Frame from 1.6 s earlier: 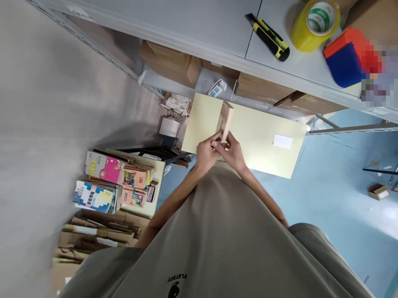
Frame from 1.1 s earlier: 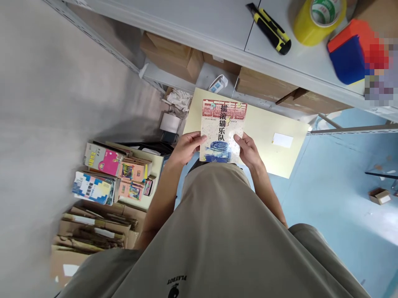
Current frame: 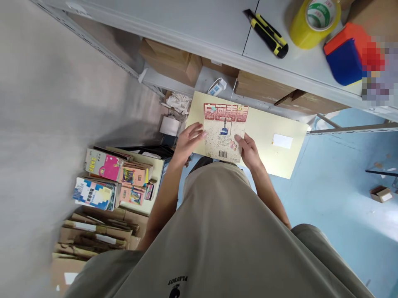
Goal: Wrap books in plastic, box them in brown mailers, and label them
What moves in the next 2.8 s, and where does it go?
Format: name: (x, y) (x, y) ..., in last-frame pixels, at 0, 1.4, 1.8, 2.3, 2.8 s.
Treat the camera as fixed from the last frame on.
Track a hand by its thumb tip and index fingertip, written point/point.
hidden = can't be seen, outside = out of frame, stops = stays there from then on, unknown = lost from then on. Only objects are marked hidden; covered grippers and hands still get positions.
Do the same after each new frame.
paperback book with red and blue cover: (225, 132) (220, 131) (220, 139) (219, 134) (215, 130)
left hand: (208, 134)/(206, 126) (206, 137)/(203, 131) (205, 139)/(205, 134) (193, 125)/(203, 135) (216, 141)/(204, 120)
right hand: (236, 134)/(228, 132) (232, 137)/(234, 121) (236, 139)/(234, 133) (231, 141)/(235, 144) (221, 140)/(223, 130)

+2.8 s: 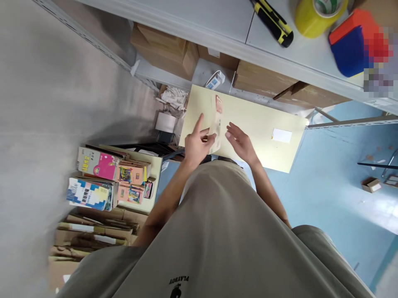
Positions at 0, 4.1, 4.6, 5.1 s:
paperback book with red and blue cover: (216, 124) hidden hidden (204, 114)
white foam wrapping sheet: hidden (200, 129) (191, 125) (166, 117)
right hand: (224, 134)/(224, 124) (200, 125)/(201, 126) (193, 120)/(195, 117) (169, 114)/(174, 111)

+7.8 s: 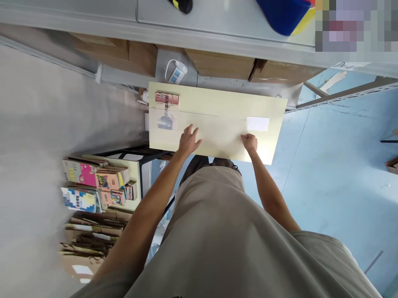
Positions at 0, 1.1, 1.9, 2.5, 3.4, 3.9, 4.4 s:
paperback book with red and blue cover: (166, 110) (167, 112) (164, 97) (203, 133) (216, 134) (214, 132) (215, 129)
white foam wrapping sheet: (208, 132) (176, 127) (179, 131) (179, 131) (196, 133) (198, 132) (210, 129)
left hand: (202, 140)/(200, 129) (161, 116)/(158, 107) (159, 93)/(156, 93) (196, 124)/(195, 127) (213, 126)/(207, 129) (205, 128)/(204, 127) (214, 142)/(205, 131)
right hand: (242, 136)/(242, 140) (173, 131)/(173, 139) (175, 130)/(177, 140) (221, 126)/(217, 134) (238, 140)/(237, 143) (222, 139)/(222, 142) (213, 137)/(215, 141)

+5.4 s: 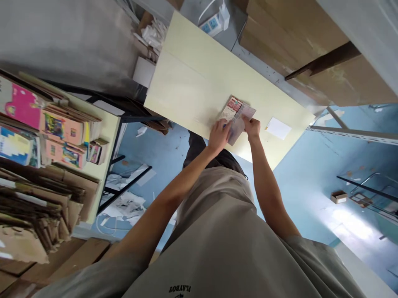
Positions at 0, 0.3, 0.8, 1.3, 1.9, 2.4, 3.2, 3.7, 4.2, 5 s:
paperback book with red and blue cover: (232, 116) (230, 117) (224, 111) (210, 107) stops
white foam wrapping sheet: (235, 119) (235, 119) (218, 109) (204, 104) (206, 106) stops
yellow and black utility knife: hidden hidden hidden outside outside outside outside (214, 92) (209, 98) (205, 96)
left hand: (234, 134)/(232, 122) (232, 141)/(239, 130) (215, 126)/(214, 123) (198, 121)/(199, 126) (197, 107)/(200, 101) (196, 76)/(206, 67) outside (194, 109)/(198, 102) (193, 97)/(202, 90) (190, 95)/(204, 92)
right hand: (240, 113)/(242, 123) (241, 113)/(248, 121) (228, 105)/(231, 95) (209, 93)/(213, 82) (212, 96)/(212, 86) (212, 62)/(210, 42) outside (213, 97)/(216, 85) (206, 103)/(211, 91) (197, 97)/(206, 87)

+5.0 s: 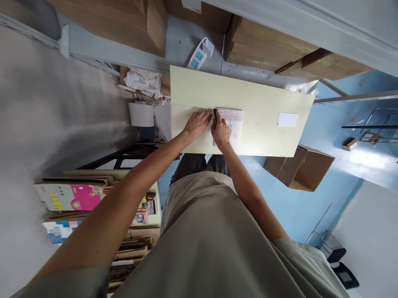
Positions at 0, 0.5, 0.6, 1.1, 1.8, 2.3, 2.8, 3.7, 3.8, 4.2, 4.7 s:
paperback book with red and blue cover: (230, 126) (230, 126) (230, 126) (230, 126) (230, 126) (230, 126) (230, 126) (239, 126) (241, 126) (247, 130) (287, 128)
white foam wrapping sheet: (229, 126) (229, 126) (229, 126) (229, 126) (229, 126) (229, 126) (229, 126) (240, 126) (242, 126) (248, 130) (290, 129)
yellow and black utility knife: (215, 118) (215, 125) (214, 130) (213, 153) (235, 140) (319, 8) outside outside stops
left hand: (207, 124)/(216, 116) (212, 126)/(217, 115) (212, 126)/(216, 114) (219, 130)/(218, 113) (206, 142)/(210, 128) (259, 69)/(293, 31) (263, 71)/(282, 39) (234, 136)/(225, 128) (236, 136)/(227, 128) (239, 133)/(234, 130) (262, 135)/(253, 129)
right hand: (213, 124)/(216, 111) (215, 132)/(216, 120) (214, 136)/(216, 124) (215, 162)/(213, 150) (234, 149)/(241, 133) (305, 38)/outside outside (244, 132)/(244, 128) (246, 131)/(245, 130) (247, 129)/(249, 130) (290, 132)/(276, 124)

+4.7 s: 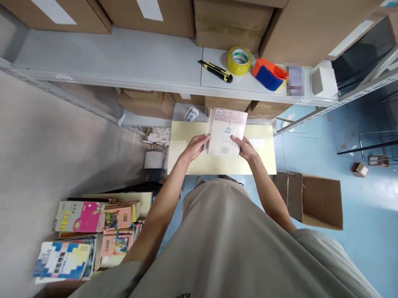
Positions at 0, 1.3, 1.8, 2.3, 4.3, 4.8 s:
paperback book with red and blue cover: (226, 132) (215, 131) (219, 137) (217, 136) (187, 137) (187, 137)
white foam wrapping sheet: (226, 132) (215, 131) (219, 137) (217, 136) (187, 137) (187, 137)
left hand: (210, 137)/(213, 140) (205, 134)/(197, 123) (207, 136)/(206, 133) (221, 147)/(218, 135) unknown
right hand: (229, 135)/(227, 135) (226, 126)/(220, 135) (235, 131)/(226, 138) (221, 132)/(219, 141) (186, 148)/(187, 144) (180, 184)/(176, 182)

